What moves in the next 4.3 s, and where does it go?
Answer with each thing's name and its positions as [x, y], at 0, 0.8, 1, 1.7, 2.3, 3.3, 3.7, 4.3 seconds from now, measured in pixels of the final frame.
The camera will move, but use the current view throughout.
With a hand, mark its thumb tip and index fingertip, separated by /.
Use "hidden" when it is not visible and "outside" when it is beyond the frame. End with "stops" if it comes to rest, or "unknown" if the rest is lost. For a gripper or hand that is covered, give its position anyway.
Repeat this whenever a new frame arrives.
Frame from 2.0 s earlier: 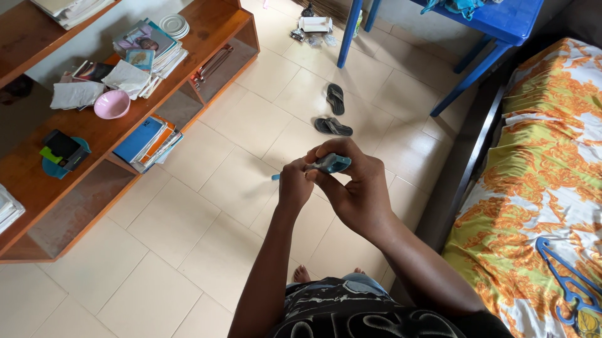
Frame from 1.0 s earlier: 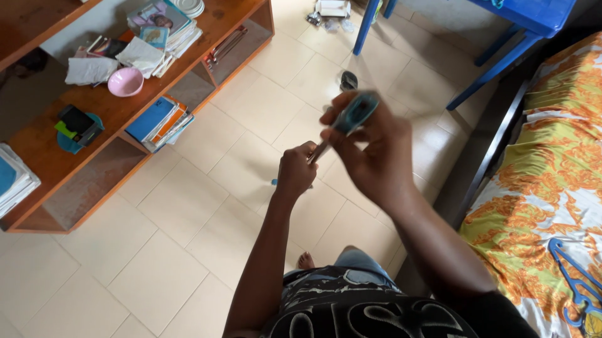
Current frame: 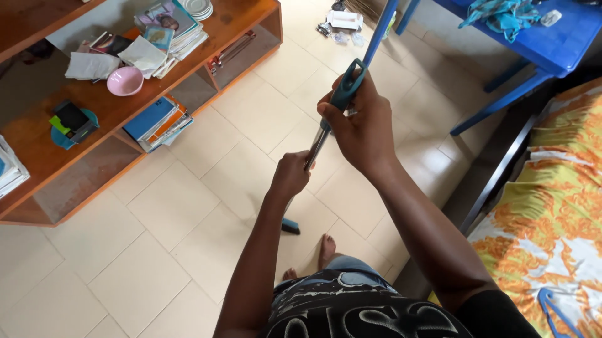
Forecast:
broom with metal pole and teal grip: [309, 163] [311, 144] [310, 140] [324, 131] [332, 154] [320, 128] [321, 134] [309, 164]
left hand: [307, 171]/[308, 169] [311, 147]/[314, 145] [308, 142]/[311, 140] [324, 139]/[324, 132] [334, 163]/[332, 158] [318, 134]/[319, 130] [320, 141]/[321, 138] [304, 168]/[305, 174]
right hand: [322, 104]/[335, 90] [323, 103]/[333, 89] [320, 104]/[329, 90] [338, 74]/[355, 44] [343, 71]/[360, 57] [330, 113]/[341, 96] [335, 79]/[355, 51] [337, 89]/[365, 74]

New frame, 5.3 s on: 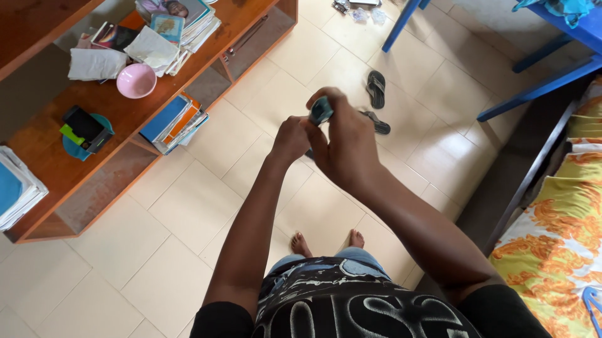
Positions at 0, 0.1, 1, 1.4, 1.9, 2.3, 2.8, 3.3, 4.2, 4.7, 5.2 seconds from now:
broom with metal pole and teal grip: [306, 129] [307, 130] [343, 140] [353, 147] [351, 123] [356, 114] [363, 140] [357, 128] [353, 105] [365, 125] [353, 113]
left hand: [313, 128]/[310, 136] [314, 128]/[313, 138] [342, 150]/[350, 137] [351, 156]/[355, 144] [345, 129]/[346, 125] [351, 125]/[349, 119] [357, 153]/[363, 142] [352, 133]/[357, 123] [352, 114]/[353, 107] [353, 134]/[365, 128] [347, 118]/[353, 111]
right hand: [303, 121]/[316, 100] [304, 125]/[315, 104] [378, 87]/[409, 60] [399, 78]/[422, 60] [378, 103]/[393, 76] [388, 97]/[408, 73] [414, 62]/[442, 24] [400, 73]/[420, 46] [390, 74]/[412, 49] [420, 31]/outside [394, 64]/[415, 35]

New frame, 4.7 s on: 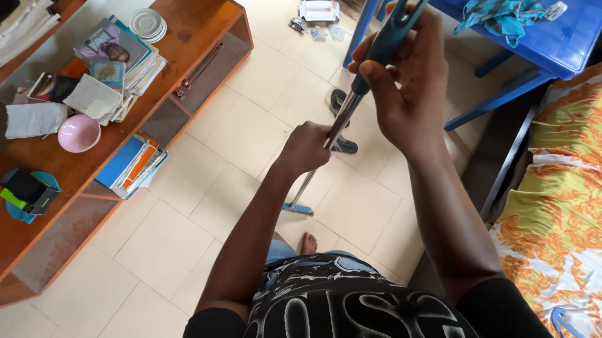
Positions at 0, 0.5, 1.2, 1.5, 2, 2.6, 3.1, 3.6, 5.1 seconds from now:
broom with metal pole and teal grip: [329, 144] [319, 130] [314, 125] [317, 133] [319, 151] [324, 132] [322, 127] [324, 152] [333, 129]
left hand: [322, 148]/[334, 141] [318, 131]/[323, 124] [311, 127]/[314, 123] [316, 135]/[324, 124] [316, 157]/[317, 152] [319, 134]/[331, 126] [321, 127]/[321, 124] [322, 151]/[331, 134] [324, 129]/[329, 128]
right hand: [367, 58]/[391, 20] [349, 86]/[364, 61] [319, 129]/[337, 106] [342, 92]/[368, 61] [359, 67]/[387, 44] [353, 101]/[377, 80] [331, 132]/[346, 113] [365, 125]/[401, 98] [359, 131]/[372, 110]

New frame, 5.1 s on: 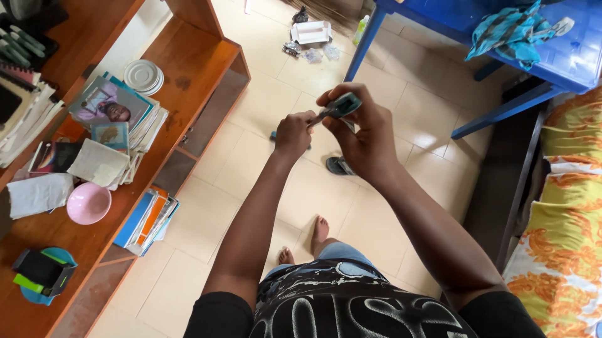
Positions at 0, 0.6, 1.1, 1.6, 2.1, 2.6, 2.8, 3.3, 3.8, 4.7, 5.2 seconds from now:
broom with metal pole and teal grip: [310, 123] [344, 113] [386, 126] [450, 139] [467, 171] [474, 236] [471, 266] [490, 305] [482, 289] [449, 225] [446, 197]
left hand: [309, 126]/[313, 125] [338, 119]/[343, 110] [377, 133]/[384, 126] [426, 150]/[430, 149] [434, 182]/[443, 184] [438, 239]/[447, 243] [438, 261]/[444, 266] [456, 295]/[462, 301] [451, 284]/[454, 290] [425, 228]/[427, 232] [426, 201]/[429, 206]
right hand: [325, 119]/[332, 96] [386, 78]/[413, 41] [489, 68]/[549, 19] [581, 110]/outside [553, 180]/outside [529, 255]/[568, 266] [507, 283]/[541, 297] [519, 326]/outside [499, 289]/[524, 297] [440, 204]/[445, 210] [434, 180]/[441, 183]

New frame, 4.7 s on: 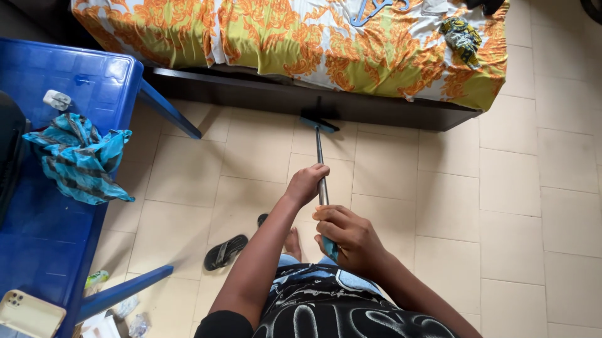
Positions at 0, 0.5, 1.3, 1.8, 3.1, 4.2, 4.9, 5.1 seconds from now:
broom with metal pole and teal grip: [322, 178] [289, 183] [271, 164] [279, 152] [240, 188] [226, 176] [281, 168] [295, 157]
left hand: [321, 176]/[325, 175] [290, 177]/[295, 174] [281, 161]/[280, 154] [290, 151]/[293, 140] [242, 175]/[248, 173] [243, 171]/[242, 159] [293, 165]/[294, 153] [304, 154]/[305, 144]
right hand: [317, 237]/[324, 233] [286, 241]/[290, 237] [277, 174]/[279, 162] [303, 133]/[305, 124] [228, 247]/[228, 237] [223, 175]/[230, 158] [317, 146]/[332, 128] [345, 134]/[363, 119]

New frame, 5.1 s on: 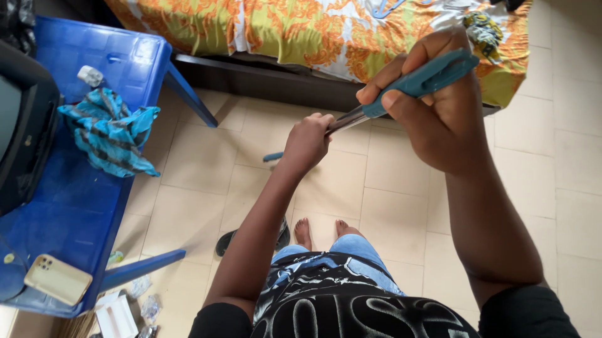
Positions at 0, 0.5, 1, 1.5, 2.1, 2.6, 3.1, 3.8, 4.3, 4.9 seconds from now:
broom with metal pole and teal grip: [330, 129] [347, 118] [367, 130] [389, 133] [396, 129] [396, 159] [364, 174] [336, 181] [297, 175] [232, 198]
left hand: [330, 135]/[332, 126] [343, 125]/[346, 116] [364, 146]/[366, 131] [379, 146]/[386, 135] [395, 139]/[391, 137] [377, 163]/[385, 157] [343, 173]/[348, 166] [321, 174]/[328, 163] [298, 173]/[297, 168] [239, 190]/[243, 184]
right hand: [394, 90]/[415, 72] [371, 109]/[387, 96] [415, 87]/[436, 77] [483, 76]/[516, 65] [412, 123]/[435, 107] [434, 125]/[467, 106] [412, 149]/[442, 136] [377, 170]/[407, 152] [287, 167]/[304, 150] [206, 187]/[218, 168]

